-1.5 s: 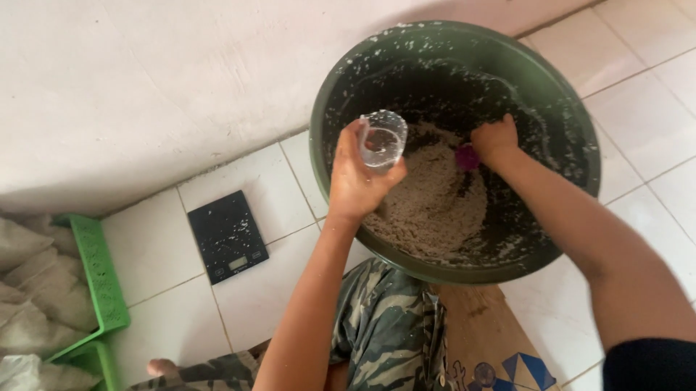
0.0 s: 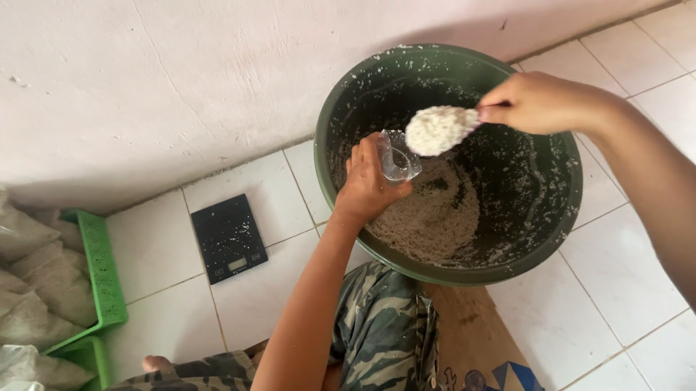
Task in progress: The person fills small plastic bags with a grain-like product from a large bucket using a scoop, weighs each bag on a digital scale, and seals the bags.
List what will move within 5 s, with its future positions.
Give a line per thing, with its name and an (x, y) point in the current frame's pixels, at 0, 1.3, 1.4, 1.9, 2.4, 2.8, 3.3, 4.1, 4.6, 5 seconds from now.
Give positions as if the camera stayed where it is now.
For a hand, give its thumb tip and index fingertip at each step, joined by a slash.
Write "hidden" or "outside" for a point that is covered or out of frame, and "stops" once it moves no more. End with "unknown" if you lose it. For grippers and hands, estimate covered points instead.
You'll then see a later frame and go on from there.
clear plastic zip bag: (398, 157) (386, 155) (389, 155) (391, 154) (401, 162) (399, 165) (400, 172) (395, 166) stops
purple plastic scoop: (446, 128) (456, 157) (452, 162) (442, 178) (430, 198) (460, 146) (409, 171) (407, 151) (412, 152) (441, 141)
left hand: (410, 186)/(386, 142) (402, 183)/(374, 137) (402, 182)/(374, 137) (407, 179)/(381, 138) (410, 196)/(388, 153) (408, 194)/(389, 152) (409, 199)/(388, 157) (401, 191)/(383, 152) stops
right hand: (485, 119)/(478, 125) (472, 151)/(474, 156) (467, 159)/(469, 164) (406, 183)/(407, 184) (431, 196)/(457, 205) (495, 135)/(487, 136) (415, 152)/(429, 159) (434, 134)/(445, 160) (449, 142)/(456, 161) (479, 132)/(474, 139)

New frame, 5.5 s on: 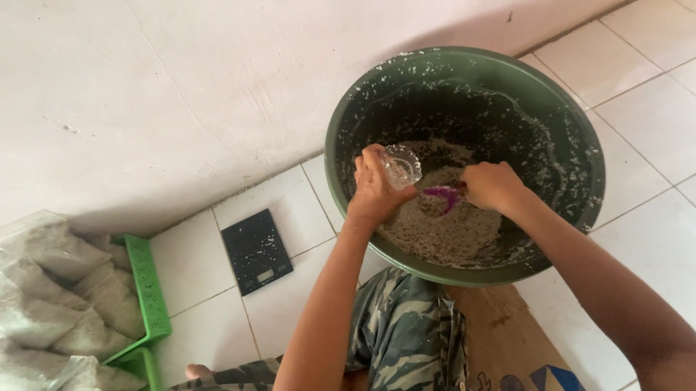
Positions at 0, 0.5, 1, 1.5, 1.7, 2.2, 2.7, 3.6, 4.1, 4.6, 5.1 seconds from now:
clear plastic zip bag: (399, 168) (398, 167) (398, 167) (399, 166) (400, 169) (400, 166) (416, 161) (412, 171) (421, 169) (428, 177) (419, 159)
purple plastic scoop: (440, 200) (448, 174) (427, 208) (449, 132) (419, 148) (451, 220) (466, 222) stops
left hand: (415, 192)/(382, 156) (411, 191)/(380, 156) (407, 189)/(375, 151) (413, 190)/(387, 156) (414, 194)/(383, 157) (413, 188)/(381, 156) (385, 168)/(390, 147) (385, 149)/(391, 149) (430, 201)/(418, 158) (435, 205)/(427, 156) (426, 187)/(411, 154)
right hand: (471, 191)/(475, 196) (478, 174)/(481, 178) (449, 192)/(458, 201) (486, 126)/(481, 133) (461, 151)/(465, 155) (429, 194)/(429, 187) (445, 150)/(446, 150) (449, 149)/(450, 147) (463, 127)/(462, 129) (417, 153)/(394, 150) (445, 142)/(442, 137)

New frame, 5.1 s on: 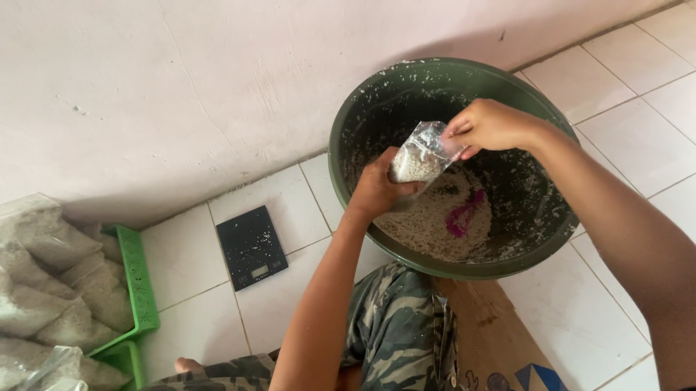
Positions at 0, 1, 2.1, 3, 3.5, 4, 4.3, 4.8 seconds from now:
clear plastic zip bag: (420, 161) (402, 149) (415, 156) (418, 161) (419, 157) (428, 167) (439, 176) (329, 199)
purple plastic scoop: (462, 217) (460, 231) (462, 174) (463, 102) (451, 199) stops
left hand: (426, 187)/(412, 156) (416, 167)/(391, 139) (414, 171)/(394, 154) (419, 176)/(380, 143) (419, 171)/(399, 152) (423, 165)/(397, 150) (412, 154)/(415, 149) (286, 188)/(284, 181)
right hand: (445, 145)/(441, 141) (462, 220)/(466, 216) (477, 170)/(480, 170) (491, 81)/(508, 92) (479, 169)/(466, 151) (463, 146)/(461, 145) (466, 161)/(464, 158) (376, 159)/(379, 151)

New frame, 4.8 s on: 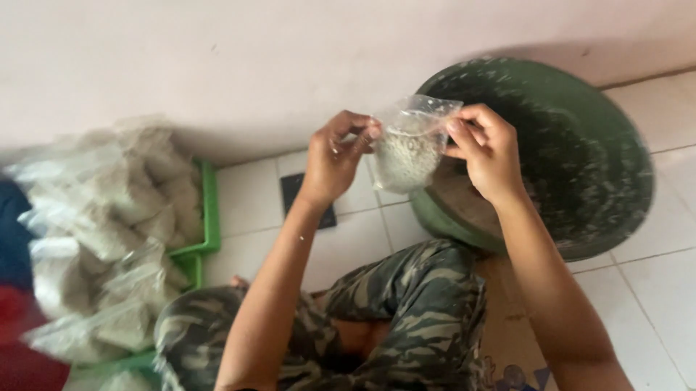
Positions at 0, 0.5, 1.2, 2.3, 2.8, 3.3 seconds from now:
clear plastic zip bag: (409, 147) (301, 183) (300, 186) (304, 183) (307, 184) (370, 154)
left hand: (379, 129)/(377, 124) (283, 179)/(281, 178) (285, 192)/(279, 185) (320, 207)/(276, 201) (286, 187)/(282, 182) (383, 176)/(335, 136)
right hand: (453, 125)/(456, 120) (323, 169)/(323, 168) (330, 184)/(325, 171) (486, 161)/(482, 157) (322, 177)/(320, 165) (398, 150)/(393, 145)

